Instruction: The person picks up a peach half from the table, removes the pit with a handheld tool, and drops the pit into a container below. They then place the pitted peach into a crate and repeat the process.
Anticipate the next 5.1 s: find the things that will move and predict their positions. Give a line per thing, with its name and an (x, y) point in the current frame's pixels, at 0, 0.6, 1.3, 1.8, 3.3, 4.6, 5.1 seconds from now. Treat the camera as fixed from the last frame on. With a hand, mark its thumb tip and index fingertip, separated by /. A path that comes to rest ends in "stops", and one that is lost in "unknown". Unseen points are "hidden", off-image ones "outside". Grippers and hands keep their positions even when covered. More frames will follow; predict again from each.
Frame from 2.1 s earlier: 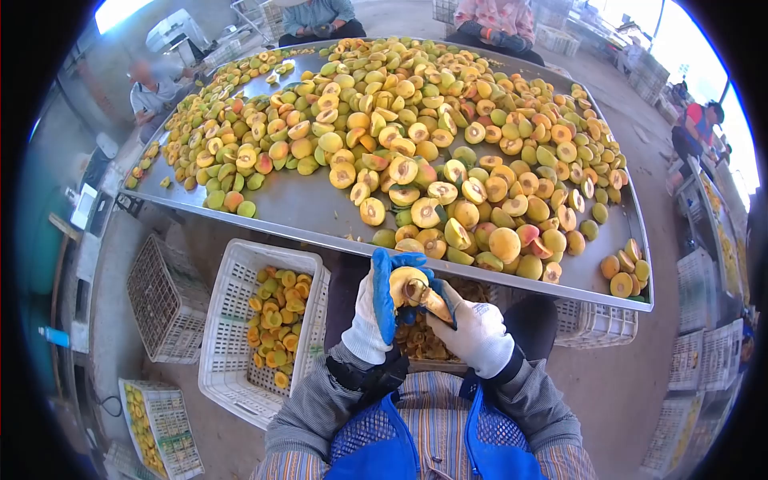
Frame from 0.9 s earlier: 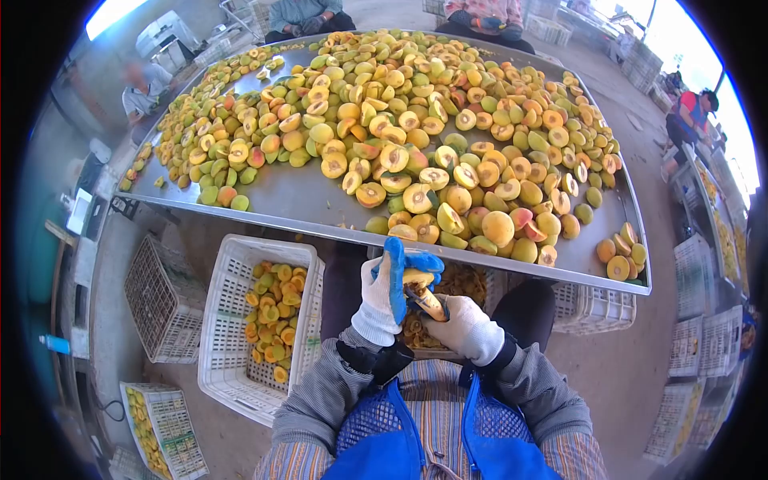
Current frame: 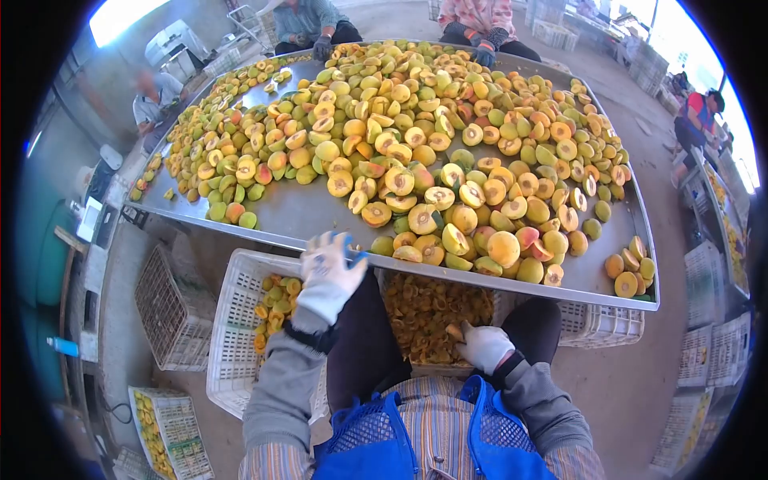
wooden-handled pitting tool: (456, 332) (449, 320) (429, 313) (428, 324) (441, 304) (433, 324) (434, 339)
peach half: (383, 246) (366, 228) (406, 296) (411, 305) hidden hidden hidden
peach half: (408, 254) (408, 254) (408, 254) (408, 254) (417, 286) (414, 314) (420, 326)
left hand: (362, 258)/(346, 238) (365, 224)/(371, 208) (368, 264)/(416, 270) (370, 265)/(414, 288) (414, 263)/(433, 264) (387, 273)/(425, 288) (412, 281)/(435, 311)
right hand: (454, 347)/(462, 332) (446, 338)/(451, 313) (424, 330)/(435, 301) (423, 343)/(427, 320) (436, 321)/(453, 284) (432, 341)/(438, 315) (422, 363)/(419, 362)

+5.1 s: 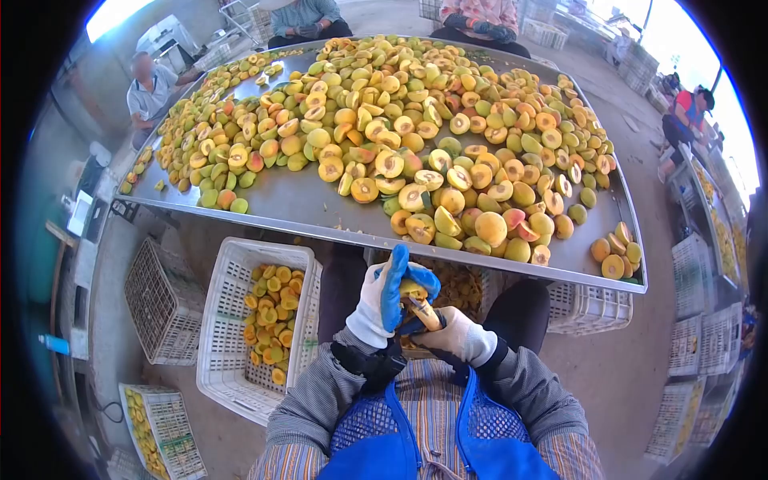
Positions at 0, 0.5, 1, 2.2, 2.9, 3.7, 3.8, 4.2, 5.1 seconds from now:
wooden-handled pitting tool: (425, 314) (418, 322) (441, 312) (423, 299) (424, 309) (448, 311) (443, 316) (447, 305) (428, 288)
peach half: (413, 290) (357, 285) hidden hidden hidden hidden hidden hidden hidden
peach half: (401, 222) (401, 222) hidden (409, 282) (410, 288) hidden hidden hidden hidden
peach half: (420, 228) (420, 228) (420, 228) (420, 228) (420, 228) (420, 228) (420, 228) (406, 205) (380, 269)
left hand: (403, 251)/(426, 282) (346, 250)/(367, 272) (408, 226)/(391, 207) (393, 257)/(415, 263) (383, 252)/(416, 269) (373, 235)/(341, 215) (407, 227)/(375, 215) (417, 221)/(405, 205) (400, 260)/(409, 243)
right hand: (414, 338)/(410, 338) (417, 352)/(413, 344) (441, 324)/(453, 299) (421, 312)/(421, 296) (422, 320)/(424, 307) (442, 324)/(450, 315) (439, 329)/(447, 318) (441, 318)/(449, 297) (423, 304)/(433, 273)

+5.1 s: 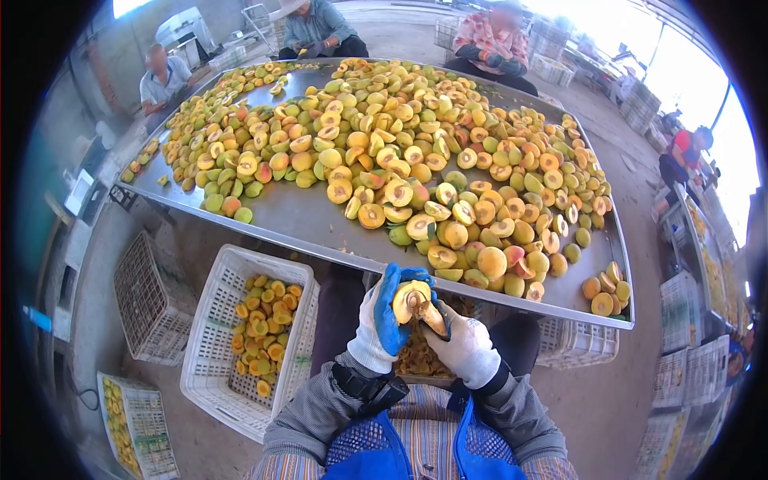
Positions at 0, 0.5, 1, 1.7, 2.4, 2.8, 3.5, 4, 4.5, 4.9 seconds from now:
wooden-handled pitting tool: (431, 317) (437, 331) (437, 335) (425, 341) (431, 340) (411, 353) (413, 365) (415, 364) (415, 363) (437, 329)
peach half: (410, 300) (429, 316) (432, 311) (431, 317) (359, 304) hidden hidden hidden hidden hidden
peach half: (372, 216) (372, 216) (372, 216) (372, 216) (372, 216) (376, 224) (381, 236) (383, 235) (385, 233) (393, 259)
left hand: (410, 289)/(419, 274) (414, 287)/(433, 296) (422, 288)/(436, 291) (411, 283)/(439, 301) (336, 272)/(361, 287) (336, 218)/(336, 193) (371, 251)/(359, 234) (388, 235)/(382, 210) (381, 245)/(376, 222) (373, 237)/(395, 236)
right hand: (425, 332)/(435, 303) (435, 341)/(430, 326) (430, 349)/(433, 343) (413, 357)/(413, 357) (423, 365)/(419, 359) (421, 366)/(422, 360) (421, 376)/(425, 369) (414, 378)/(423, 366) (422, 376)/(423, 362) (430, 347)/(435, 338)

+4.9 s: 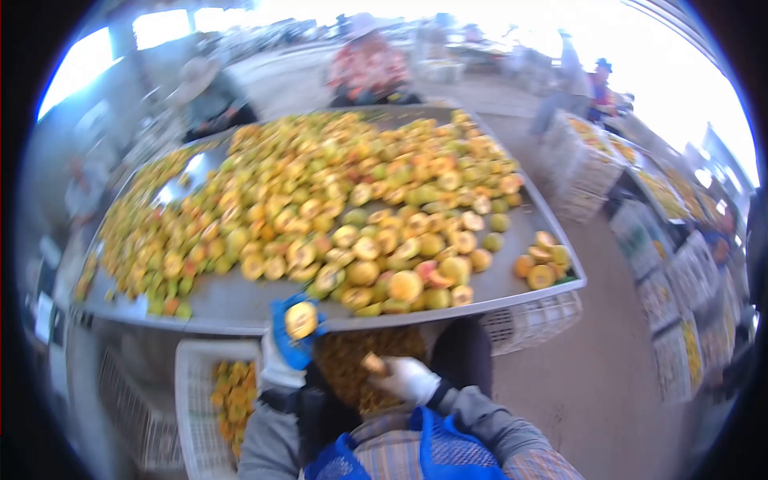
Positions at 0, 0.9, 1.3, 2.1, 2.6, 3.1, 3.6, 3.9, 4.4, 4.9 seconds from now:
wooden-handled pitting tool: (374, 364) (379, 370) (378, 381) (383, 378) (378, 387) (363, 359) (386, 372) (395, 356) (394, 359) (380, 372)
peach half: (300, 319) (361, 360) (376, 366) hidden hidden hidden hidden hidden hidden hidden
peach half: hidden (285, 315) (285, 315) (285, 315) (283, 303) (319, 345) (322, 354) (350, 371) (368, 371) (357, 362)
left hand: (279, 305)/(299, 297) (332, 334)/(364, 340) (350, 329)/(375, 352) (258, 342)/(234, 335) (299, 304)/(289, 296) (310, 334)/(329, 328) (297, 327)/(326, 336) (343, 343)/(355, 350) (367, 346)/(380, 345) (336, 333)/(366, 343)
right hand: (373, 382)/(378, 372) (376, 386)/(381, 383) (369, 406)/(366, 400) (388, 391)/(399, 383) (388, 399)/(389, 383) (360, 373)/(361, 345) (399, 383)/(401, 376) (399, 374)/(401, 353) (393, 371)/(399, 344) (379, 386)/(383, 361)

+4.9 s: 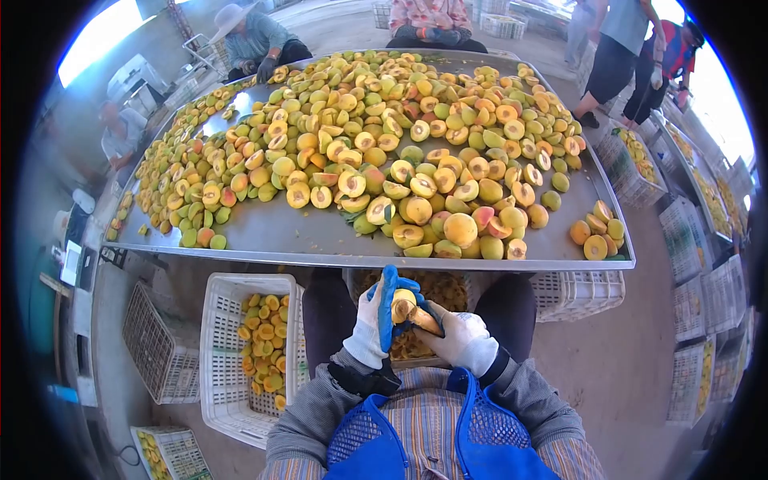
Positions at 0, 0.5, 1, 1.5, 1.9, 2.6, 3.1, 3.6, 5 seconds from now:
wooden-handled pitting tool: (424, 319) (422, 321) (425, 315) (422, 324) (413, 330) (402, 341) (413, 317) hidden (409, 318)
peach half: (402, 305) (410, 309) (400, 305) (404, 311) (410, 314) (386, 319) hidden hidden hidden
peach half: hidden hidden hidden hidden hidden hidden hidden (330, 228) (398, 299)
left hand: (383, 270)/(414, 285) (387, 278)/(417, 295) (388, 282)/(406, 288) (378, 285)/(412, 300) (389, 275)/(415, 304) (347, 285)/(388, 309) (315, 214)/(303, 193) (329, 238)/(321, 219) (386, 264)/(408, 287)
right hand: (420, 335)/(428, 307) (426, 335)/(424, 326) (426, 328)/(427, 310) (424, 338)/(424, 330) (401, 354)/(404, 349) (397, 371)/(389, 366) (415, 332)/(420, 316) (419, 363)/(424, 355) (407, 335)/(409, 326)

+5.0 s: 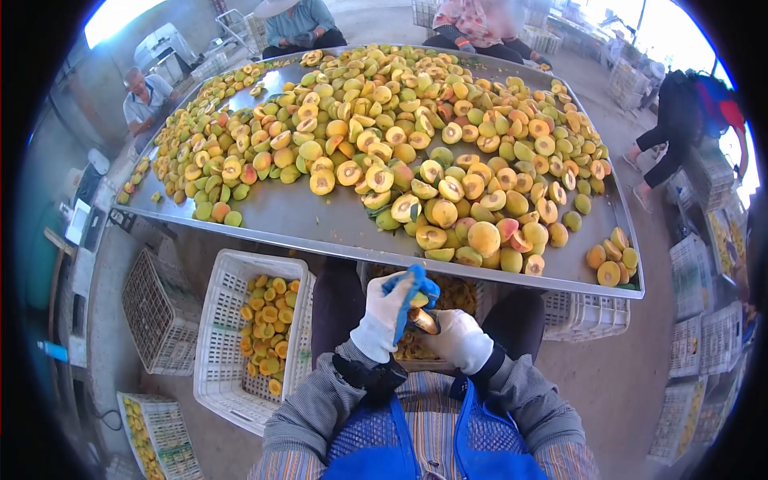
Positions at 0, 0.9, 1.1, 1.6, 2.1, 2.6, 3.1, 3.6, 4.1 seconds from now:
wooden-handled pitting tool: (424, 320) hidden hidden hidden hidden hidden hidden (522, 355) (521, 371)
left hand: (412, 264)/(429, 290) (274, 327)/(273, 325) (292, 327)/(291, 325) (301, 326)/(304, 327) (301, 321)/(304, 323) (316, 303)/(318, 302) (539, 280)/(543, 263) (498, 352)/(498, 335) (489, 355)/(487, 339)
right hand: (420, 338)/(423, 328) (393, 250)/(398, 258) (334, 308)/(344, 311) (300, 341)/(317, 340) (308, 352)/(330, 347) (343, 367)/(377, 362) (534, 353)/(541, 318) (532, 373)/(536, 341) (528, 390)/(537, 362)

